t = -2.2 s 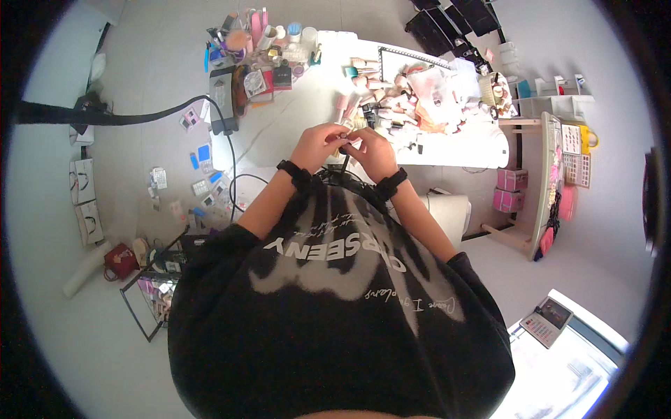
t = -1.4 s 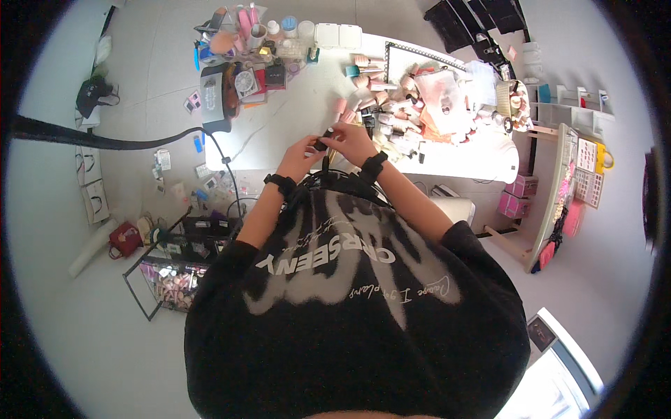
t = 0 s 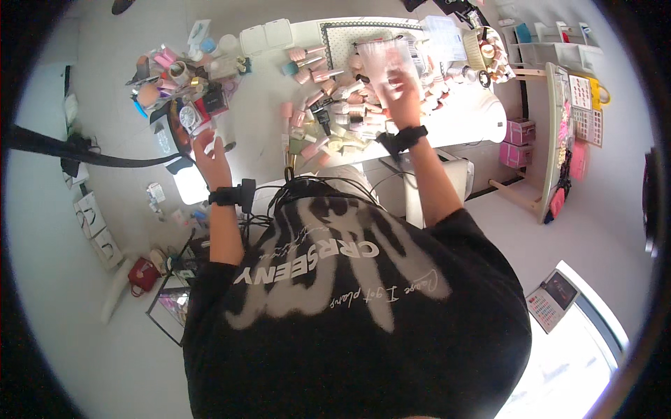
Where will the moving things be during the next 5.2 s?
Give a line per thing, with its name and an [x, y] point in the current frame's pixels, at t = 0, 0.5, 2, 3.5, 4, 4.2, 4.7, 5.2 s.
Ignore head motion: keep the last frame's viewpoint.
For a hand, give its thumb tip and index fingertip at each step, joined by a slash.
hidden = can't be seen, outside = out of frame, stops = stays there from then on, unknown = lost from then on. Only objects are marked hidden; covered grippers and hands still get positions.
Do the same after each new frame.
frosted plastic zip bag: [388, 68] [380, 93] [405, 82] [439, 169] [397, 186] [392, 182] [311, 155] [368, 168]
left hand: [218, 138]/[206, 129] [203, 127]/[198, 115] [354, 163]/[347, 151] [413, 193]/[407, 163] [370, 176]/[364, 159] [362, 175]/[357, 158] [322, 180]/[295, 157] [341, 184]/[321, 158]
right hand: [380, 87]/[387, 74] [242, 204]/[249, 194] [401, 99]/[403, 97] [432, 173]/[433, 164] [413, 173]/[403, 155] [414, 164]/[405, 155] [427, 175]/[422, 161] [425, 185]/[411, 175]

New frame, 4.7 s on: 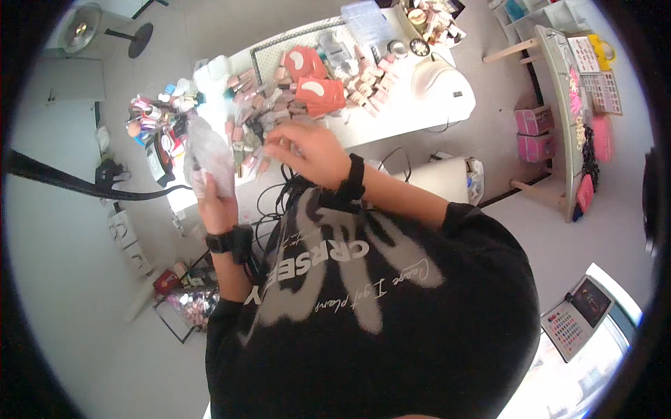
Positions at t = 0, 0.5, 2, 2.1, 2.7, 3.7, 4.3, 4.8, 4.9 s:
frosted plastic zip bag: [209, 157] [239, 159] [238, 111] stops
pink eye pad packet: [320, 94] [320, 94] [319, 98] [319, 97] [302, 107] [331, 101] [318, 92] [309, 94] [312, 91]
left hand: [209, 174]/[202, 161] [222, 176]/[216, 158] [244, 156]/[245, 147] [244, 154]/[245, 146] [279, 127]/[294, 117] [317, 143]/[306, 123] [350, 170]/[357, 168] [352, 177]/[357, 175] [351, 176]/[356, 173]
right hand: [273, 154]/[273, 142] [289, 167]/[276, 160] [334, 93]/[332, 90] [334, 92]/[333, 88] [312, 118]/[310, 112] [333, 104]/[331, 99] [330, 101]/[335, 84] [321, 100]/[323, 84] [322, 97]/[323, 84]

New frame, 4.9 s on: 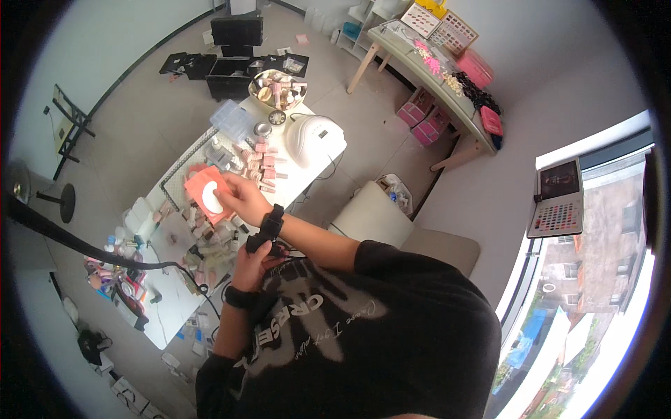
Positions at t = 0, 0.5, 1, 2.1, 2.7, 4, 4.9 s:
pink eye pad packet: [211, 196] [204, 203] [207, 252] [201, 295] [201, 289] [197, 268] hidden
pink eye pad packet: hidden hidden [225, 197] [226, 205] [237, 177] [219, 280] [213, 294]
left hand: [268, 243]/[273, 239] [215, 247]/[232, 235] [196, 245]/[205, 230] [184, 297]/[189, 281] [185, 291]/[192, 273] [184, 280]/[203, 252] [203, 288]/[203, 276]
right hand: [217, 196]/[214, 186] [208, 203]/[212, 203] [220, 243]/[225, 237] [236, 203]/[228, 199] [238, 175]/[238, 168] [219, 269]/[218, 262] [235, 200]/[231, 197]

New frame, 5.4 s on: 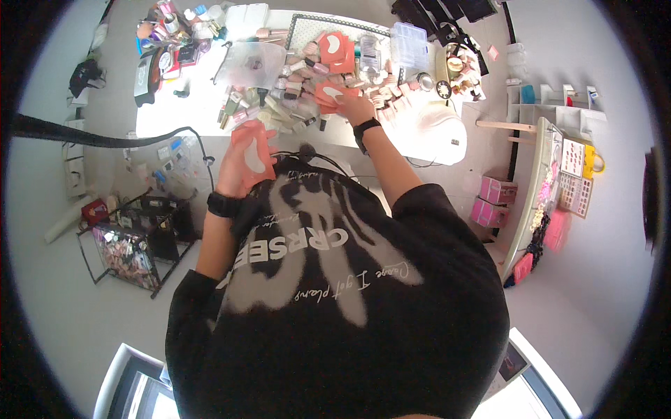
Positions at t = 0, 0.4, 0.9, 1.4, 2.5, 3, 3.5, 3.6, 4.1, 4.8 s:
pink eye pad packet: [254, 154] [257, 155] [259, 161] [260, 163] [182, 207] [156, 261] [146, 296] [149, 297] [147, 303] hidden
pink eye pad packet: [332, 95] [333, 101] [332, 100] [332, 100] [238, 76] [141, 216] [127, 267] [132, 272] [139, 273] [155, 298]
left hand: [248, 134]/[257, 125] [251, 135]/[259, 123] [255, 138]/[263, 129] [256, 138]/[260, 127] [158, 205]/[165, 188] [137, 261]/[137, 248] [132, 298]/[126, 287] [135, 297]/[129, 288] [132, 304]/[124, 288] [140, 288]/[134, 279]
right hand: [338, 107]/[339, 103] [341, 102]/[333, 91] [343, 101]/[341, 97] [340, 104]/[339, 101] [253, 73]/[248, 64] [165, 216]/[152, 212] [139, 270]/[131, 261] [143, 277]/[133, 263] [141, 272]/[133, 263] [157, 295]/[141, 291]

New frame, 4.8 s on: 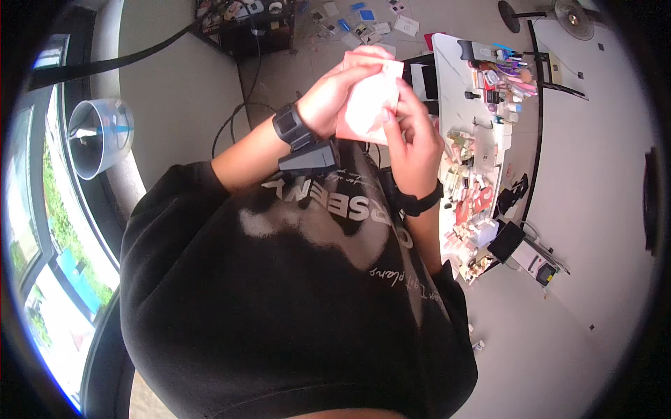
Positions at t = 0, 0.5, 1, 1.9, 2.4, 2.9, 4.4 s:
pink eye pad packet: [369, 101] [360, 88] [386, 115] [476, 208] [475, 210] [472, 210] hidden
pink eye pad packet: hidden [466, 209] [466, 209] [466, 209] [457, 199] [474, 211] [483, 223]
left hand: [373, 67]/[388, 58] [348, 43]/[383, 45] [387, 73]/[407, 79] [492, 188]/[493, 190] [489, 190]/[488, 188] [487, 190]/[487, 186] [481, 185]/[489, 180]
right hand: [387, 115]/[397, 86] [361, 130]/[376, 96] [382, 149]/[403, 118] [441, 211]/[447, 208] [447, 195]/[450, 191] [472, 211]/[476, 207] [456, 230]/[482, 210]

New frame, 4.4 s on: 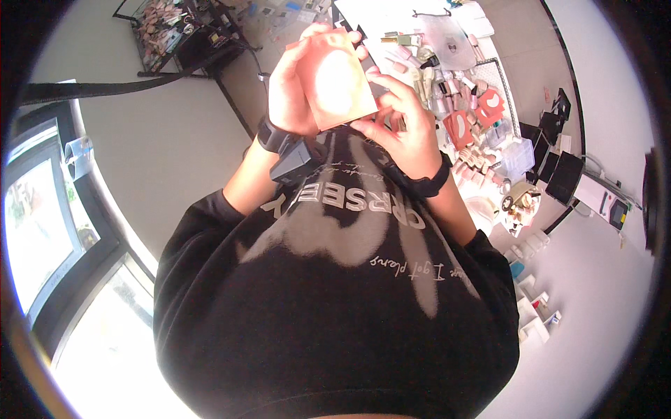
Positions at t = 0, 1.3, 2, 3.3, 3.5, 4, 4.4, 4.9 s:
pink eye pad packet: [335, 81] [377, 105] [396, 107] [375, 88] [371, 88] [371, 82] [380, 79] hidden
pink eye pad packet: [459, 128] [455, 122] [454, 127] [451, 139] [449, 139] [456, 131] [475, 112] [376, 55]
left hand: [303, 38]/[328, 28] [343, 61]/[357, 58] [370, 61]/[386, 60] [351, 47]/[372, 46] [346, 47]/[367, 46] [347, 44]/[368, 44] [352, 34]/[380, 40] [338, 25]/[362, 23]
right hand: [358, 126]/[375, 76] [455, 125]/[459, 120] [454, 130]/[458, 130] [459, 133]/[472, 128] [456, 134]/[467, 129] [469, 136]/[473, 136] [462, 124]/[461, 120] [368, 84]/[361, 86]

